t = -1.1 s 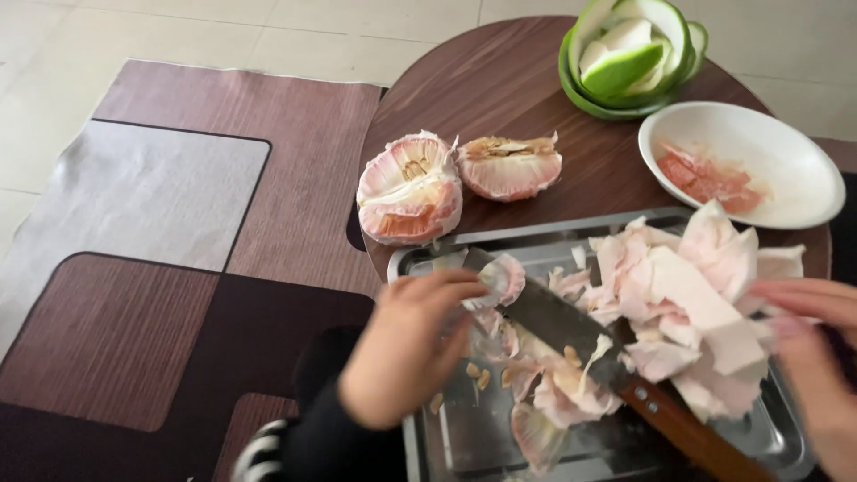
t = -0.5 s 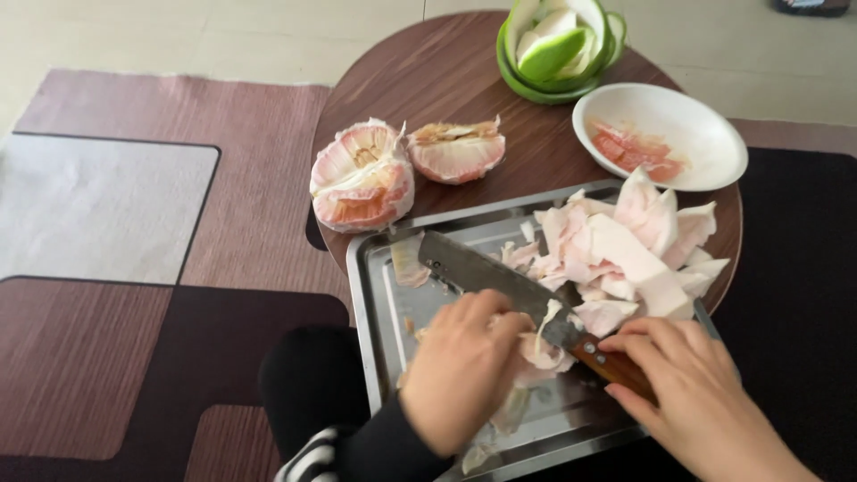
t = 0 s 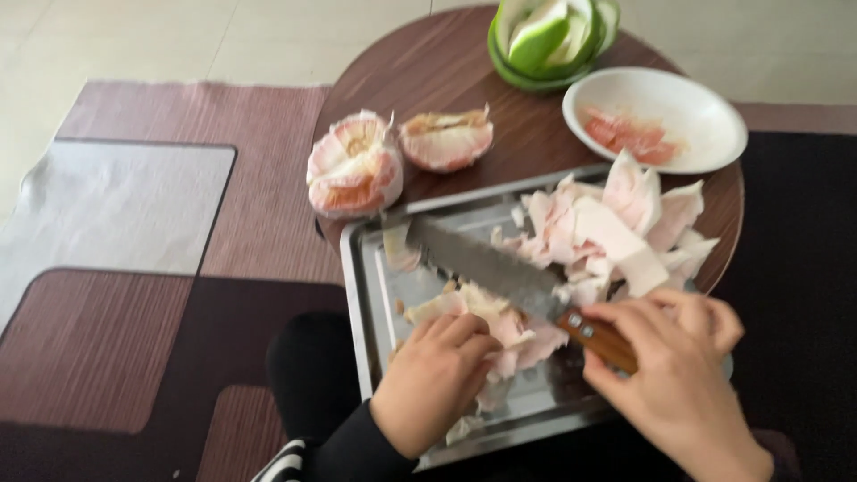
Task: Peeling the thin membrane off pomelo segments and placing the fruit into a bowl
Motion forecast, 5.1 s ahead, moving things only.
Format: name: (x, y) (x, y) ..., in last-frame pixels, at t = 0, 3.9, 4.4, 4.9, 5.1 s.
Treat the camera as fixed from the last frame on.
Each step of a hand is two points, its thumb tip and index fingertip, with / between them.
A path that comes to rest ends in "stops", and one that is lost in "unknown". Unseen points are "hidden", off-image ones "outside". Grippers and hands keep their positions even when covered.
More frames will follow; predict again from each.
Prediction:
wooden-handled kitchen knife: (529, 288) hidden hidden hidden (549, 354)
small peeled pomelo wedge: (446, 141) hidden hidden (501, 288) (513, 314)
clump of thin membrane scraps: (493, 335) hidden hidden hidden (504, 388)

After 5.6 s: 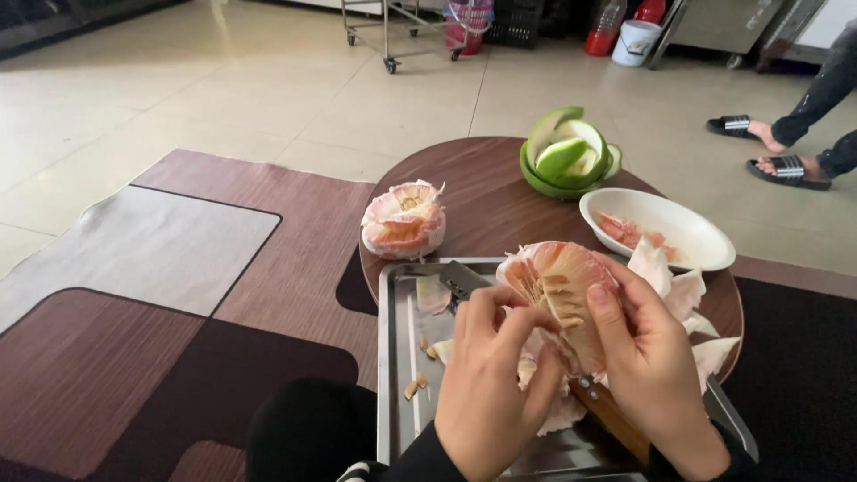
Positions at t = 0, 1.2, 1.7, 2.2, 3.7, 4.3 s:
small peeled pomelo wedge: (560, 305) hidden hidden (555, 301) (560, 347) (549, 349)

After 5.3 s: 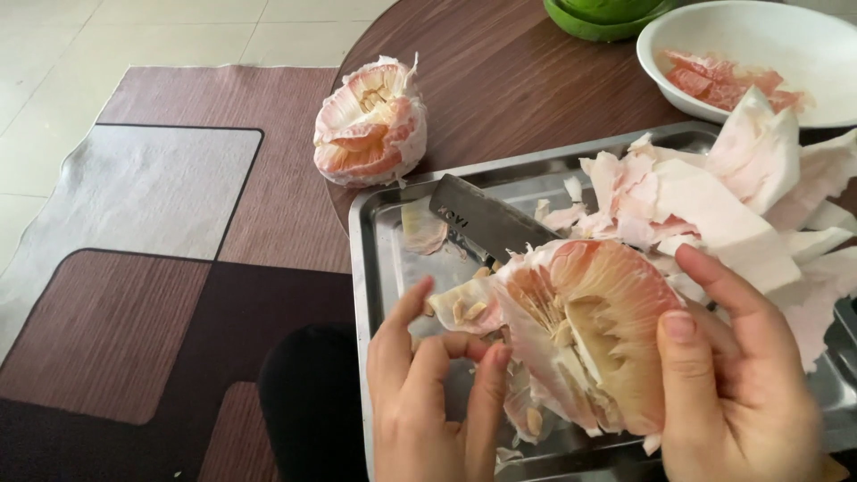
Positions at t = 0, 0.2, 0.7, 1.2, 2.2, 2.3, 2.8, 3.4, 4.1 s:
small peeled pomelo wedge: (589, 335) (564, 334) (463, 342) (468, 333) (483, 357) (477, 358) (471, 362) (510, 391) (488, 397)
left hand: (498, 353)/(485, 358) (513, 365)/(424, 280) (388, 310)/(460, 270) (435, 325)/(460, 281) (492, 364)/(482, 280) (493, 369)/(466, 279) (516, 397)/(428, 288) (525, 429)/(495, 300) (503, 441)/(467, 299)
right hand: (672, 317)/(690, 257) (646, 321)/(670, 259) (555, 426)/(573, 366) (559, 386)/(552, 375) (597, 321)/(570, 318) (588, 353)/(580, 327) (569, 383)/(555, 375) (609, 303)/(604, 306) (575, 342)/(552, 326)

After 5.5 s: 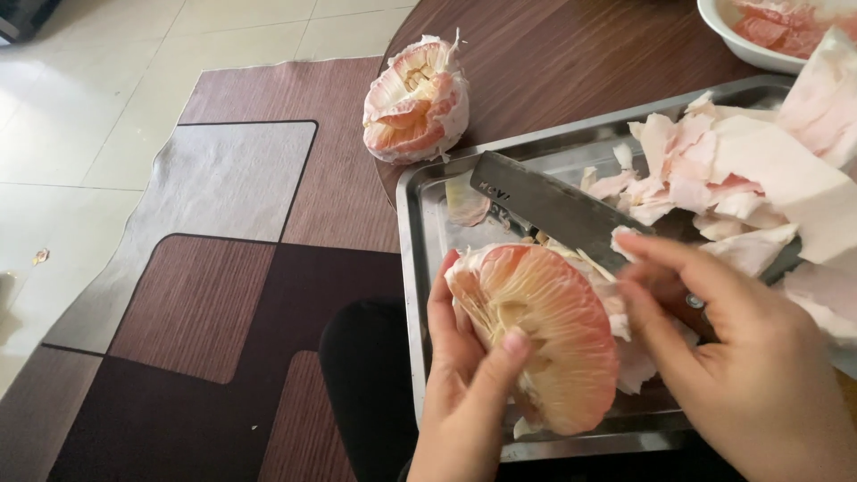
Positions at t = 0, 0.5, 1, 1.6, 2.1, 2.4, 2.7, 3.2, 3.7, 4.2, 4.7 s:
small peeled pomelo wedge: (538, 332) (556, 335) (530, 329) (550, 335) (617, 299) (594, 313) (599, 311) (594, 319) (578, 334) (558, 354) (557, 357)
small white pith scrap: (624, 242) (643, 289) (623, 243) stops
left hand: (521, 335)/(455, 252) (535, 342)/(464, 262) (524, 336)/(451, 287) (534, 334)/(476, 285) (490, 298)/(470, 237) (596, 342)/(509, 223) (587, 353)/(533, 241) (573, 339)/(531, 258) (561, 334)/(513, 281) (548, 341)/(512, 305) (539, 332)/(544, 307)
right hand: (635, 292)/(626, 239) (650, 293)/(608, 235) (732, 281)/(716, 350) (612, 283)/(564, 244) (711, 238)/(667, 238) (668, 281)/(640, 239) (672, 281)/(644, 246) (676, 292)/(640, 255) (657, 311)/(618, 274) (641, 353)/(590, 300) (637, 350)/(586, 297)

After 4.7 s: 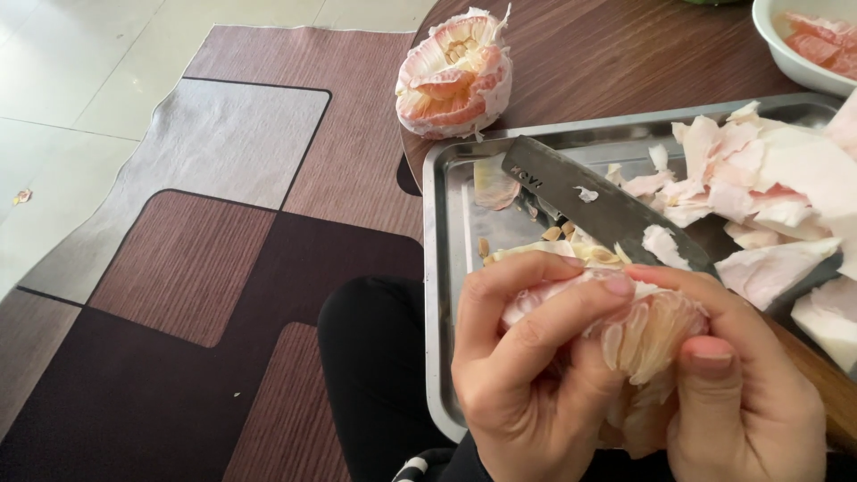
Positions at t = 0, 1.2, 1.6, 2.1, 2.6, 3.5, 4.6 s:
small peeled pomelo wedge: (613, 341) (622, 331) (610, 325) (551, 272) (547, 277) (576, 271) (583, 288)
left hand: (611, 311)/(617, 285) (619, 311)/(624, 254) (619, 330)/(532, 215) (603, 300)/(547, 224) (590, 301)/(535, 244) (625, 299)/(549, 236) (650, 330)/(577, 259)
right hand: (704, 341)/(631, 288) (707, 290)/(642, 259) (697, 250)/(630, 247) (696, 301)/(644, 208) (610, 337)/(633, 228) (650, 297)/(646, 225) (694, 228)/(651, 208)

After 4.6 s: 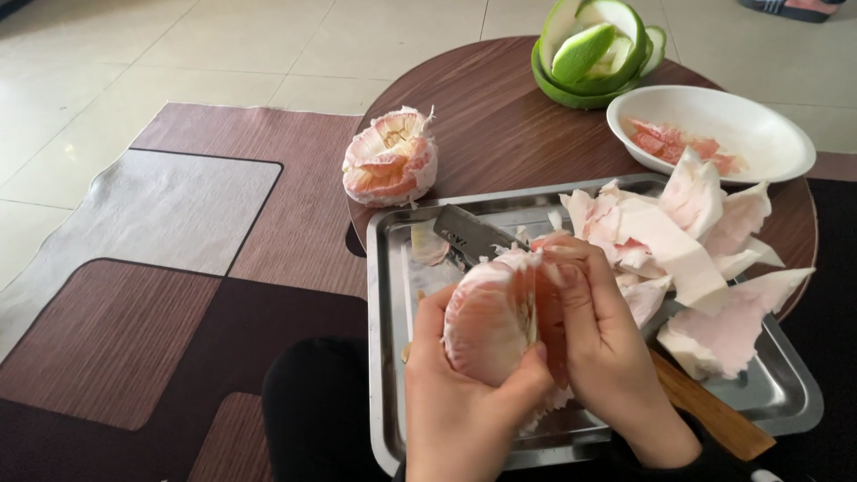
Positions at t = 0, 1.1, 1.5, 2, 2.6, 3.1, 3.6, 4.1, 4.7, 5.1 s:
small peeled pomelo wedge: (498, 321) (499, 273) (717, 103) (718, 44) (700, 42) (709, 34) hidden hidden hidden hidden
pink pomelo flesh segment: hidden (583, 281) (787, 128) (797, 75) (782, 69) (837, 52) (753, 54) (672, 80) (697, 87) (732, 77)
left hand: (545, 347)/(493, 299) (536, 289)/(527, 238) (798, 115)/(751, 98) (752, 36)/(712, 65) (711, 35)/(695, 54) outside/(705, 58) unknown
right hand: (568, 270)/(542, 258) (599, 225)/(568, 230) outside/(771, 42) (792, 11)/(757, 32) (789, 28)/(742, 37) (851, 6)/(800, 11) (736, 5)/(686, 35) (672, 28)/(629, 32) (712, 54)/(689, 56) (770, 35)/(729, 33)

